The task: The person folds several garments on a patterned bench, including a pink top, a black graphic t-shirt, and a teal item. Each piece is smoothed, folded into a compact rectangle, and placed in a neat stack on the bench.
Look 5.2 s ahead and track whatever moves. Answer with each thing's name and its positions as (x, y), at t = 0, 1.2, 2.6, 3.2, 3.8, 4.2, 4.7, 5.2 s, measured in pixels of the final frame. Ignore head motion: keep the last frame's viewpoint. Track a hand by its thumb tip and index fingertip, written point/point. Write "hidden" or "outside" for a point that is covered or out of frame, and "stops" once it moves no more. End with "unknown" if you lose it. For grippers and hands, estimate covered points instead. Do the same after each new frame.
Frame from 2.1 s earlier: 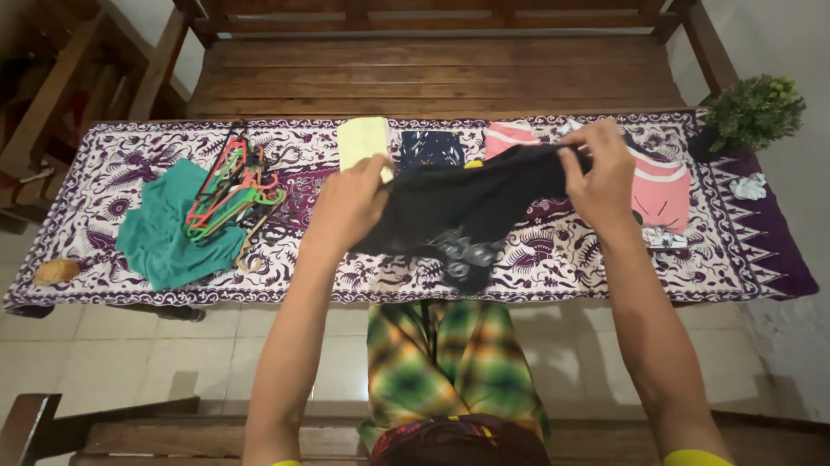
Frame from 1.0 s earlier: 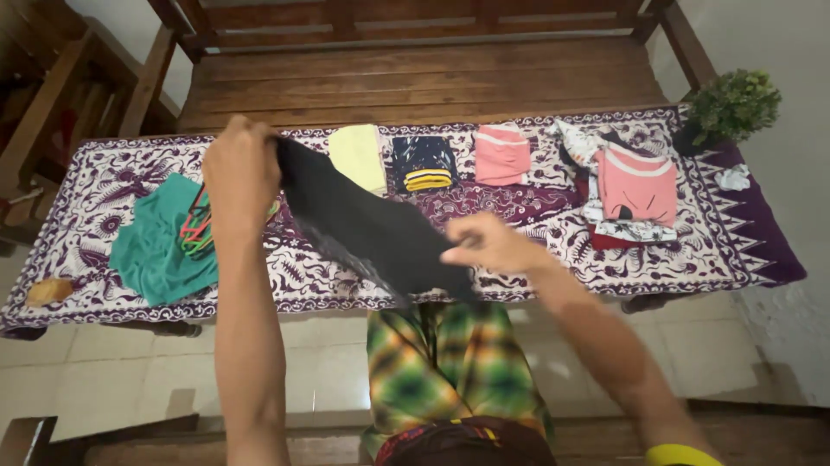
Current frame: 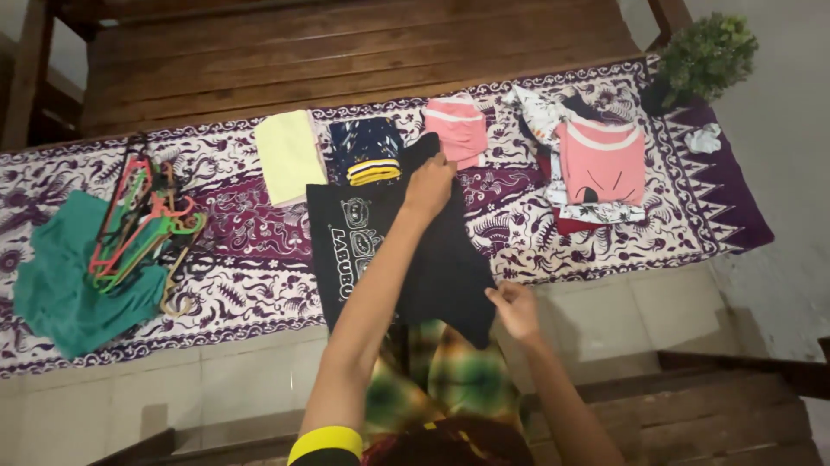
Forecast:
black graphic t-shirt: (418, 252) (411, 246) (398, 236) (404, 238) (407, 244) (409, 246) (407, 245) (396, 227)
left hand: (445, 178)/(450, 171) (385, 252)/(363, 218) (354, 266)/(355, 252) (352, 328)/(332, 312) (360, 336)/(355, 324) (355, 340)/(353, 325) (348, 329)/(346, 318) (330, 263)/(323, 276)
right hand: (491, 290)/(503, 305) (477, 219)/(484, 209) (456, 227)/(461, 211) (485, 302)/(481, 289) (481, 307)/(477, 297) (493, 302)/(488, 300) (502, 308)/(482, 293) (464, 222)/(476, 230)

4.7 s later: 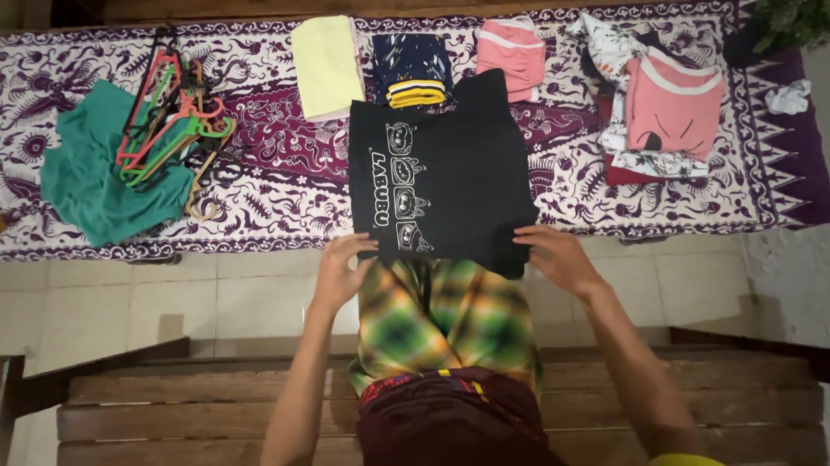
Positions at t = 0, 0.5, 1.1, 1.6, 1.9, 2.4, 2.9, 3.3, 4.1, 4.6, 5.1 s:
black graphic t-shirt: (445, 179) (433, 159) (437, 148) (437, 145) (437, 147) (434, 144) (437, 155) stops
left hand: (372, 258)/(372, 246) (359, 189)/(350, 202) (459, 179)/(456, 152) (471, 171)/(455, 171) (461, 163)/(450, 160) (467, 164)/(445, 152) (395, 188)/(374, 183) (394, 181)/(369, 157) (422, 191)/(406, 146) (424, 196)/(397, 146) (422, 186)/(395, 143)
right hand: (535, 257)/(517, 239) (507, 163)/(517, 173) (501, 168)/(483, 139) (481, 160)/(491, 151) (485, 163)/(496, 138) (484, 158)/(507, 148) (507, 141)/(518, 140) (504, 157)/(524, 150) (442, 198)/(458, 155) (460, 180)/(486, 138) (451, 181)/(478, 132)

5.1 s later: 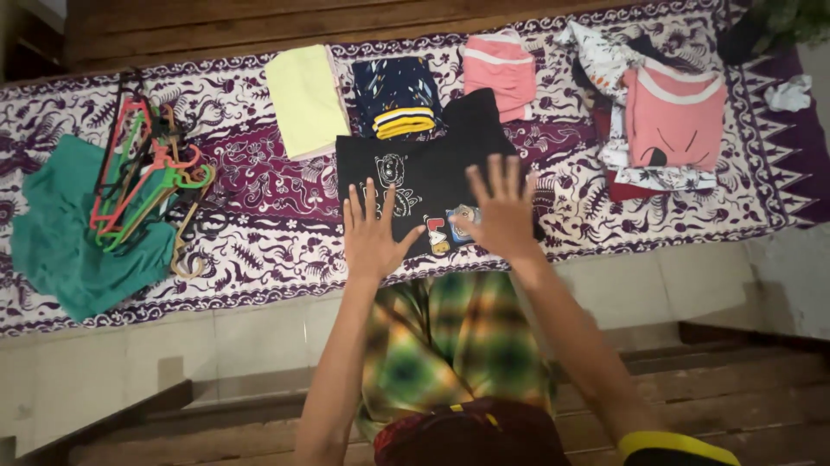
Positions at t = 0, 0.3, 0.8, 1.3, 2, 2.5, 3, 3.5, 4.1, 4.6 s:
black graphic t-shirt: (433, 189) (432, 188) (435, 190) (440, 187) (441, 217) (447, 219) (442, 218) (431, 213) (444, 209) (442, 212)
left hand: (423, 227)/(391, 184) (423, 227)/(390, 185) (386, 186)/(377, 154) (374, 167)/(370, 139) (360, 226)/(363, 221) (407, 221)/(393, 194) (435, 210)/(414, 175) (387, 204)/(365, 176) (351, 205)/(333, 186) (370, 212)/(340, 184)
right hand: (452, 219)/(477, 166) (443, 225)/(449, 177) (485, 128)/(510, 111) (491, 124)/(487, 121) (517, 214)/(520, 208) (504, 239)/(517, 225) (458, 204)/(474, 163) (464, 193)/(481, 158) (381, 220)/(390, 179) (388, 228)/(392, 184)

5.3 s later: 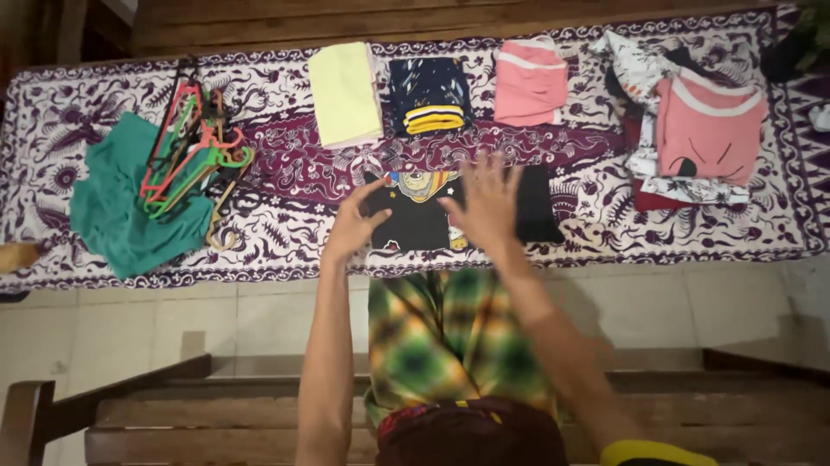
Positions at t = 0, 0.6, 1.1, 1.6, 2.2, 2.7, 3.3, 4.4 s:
black graphic t-shirt: (456, 207) (495, 194) (492, 196) (498, 206) (500, 205) (519, 202) stops
left hand: (390, 217)/(386, 179) (508, 186)/(508, 162) (491, 190)/(490, 165) (460, 191)/(448, 163) (467, 195)/(448, 162) (494, 209)/(478, 166) (485, 172)/(485, 148) (479, 226)/(494, 202)
right hand: (444, 198)/(465, 160) (514, 179)/(508, 161) (491, 180)/(499, 174) (476, 180)/(493, 181) (478, 180)/(496, 151) (536, 188)/(554, 157) stops

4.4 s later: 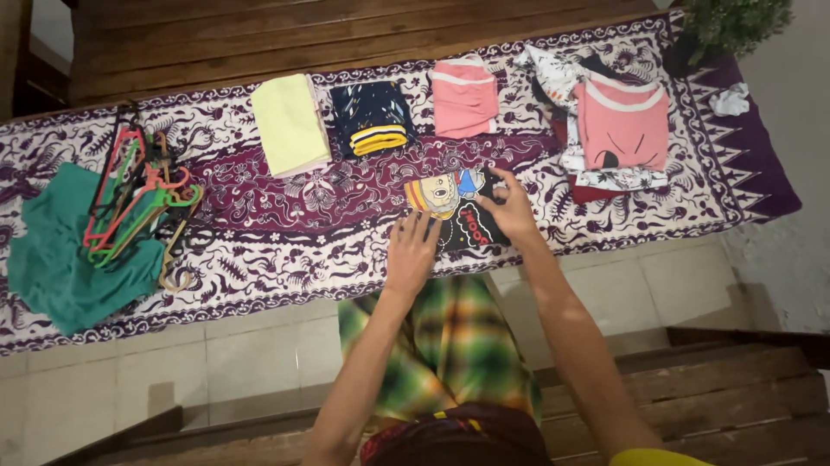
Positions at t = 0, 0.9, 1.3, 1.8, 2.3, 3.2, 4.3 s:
black graphic t-shirt: (459, 212) (463, 201) (458, 199) (446, 204) (434, 194) (433, 224) (432, 244)
left hand: (428, 239)/(437, 215) (476, 219)/(463, 181) (464, 225)/(463, 184) (459, 247)/(441, 181) (458, 248)/(411, 183) (438, 251)/(409, 201) (129, 311)/(112, 296)
right hand: (477, 201)/(489, 170) (490, 188)/(490, 174) (446, 226)/(456, 190) (431, 225)/(448, 176) (432, 223)/(461, 174) (434, 220)/(452, 173) (347, 254)/(351, 250)

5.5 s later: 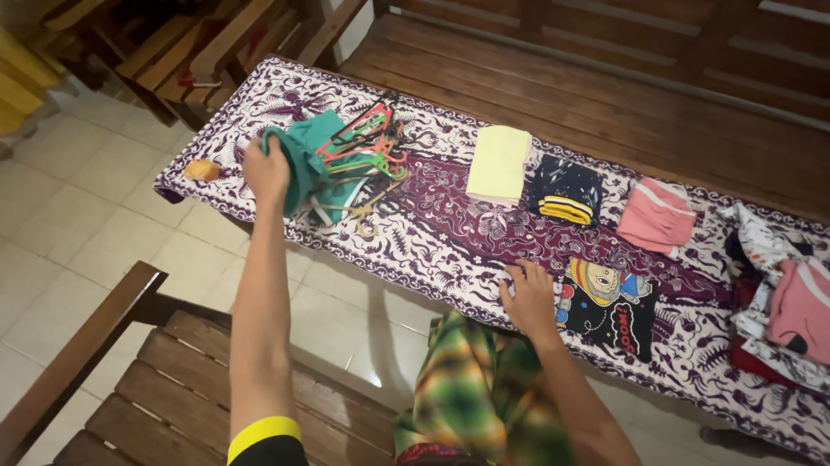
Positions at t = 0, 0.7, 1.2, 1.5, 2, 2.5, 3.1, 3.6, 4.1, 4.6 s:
teal shorts: (298, 168) (360, 162) (501, 269) (521, 259) (547, 258) (541, 269) (538, 277) (541, 260) (534, 257) (520, 251)
left hand: (271, 135)/(269, 146) (347, 104)/(343, 94) (538, 218)/(540, 211) (491, 202)/(509, 193) (499, 225)/(526, 222) (525, 262)/(523, 253) (493, 255)/(497, 241) (494, 217)/(489, 203) (480, 208)/(489, 198) (521, 152)/(528, 140)
right hand: (501, 282)/(507, 268) (502, 282)/(510, 266) (533, 265)/(529, 248) (589, 263)/(603, 249) (634, 235)/(642, 229) (605, 260)/(612, 234) (619, 255)/(613, 250) (638, 246)/(635, 243) (618, 249)/(634, 243) (571, 280)/(590, 288)

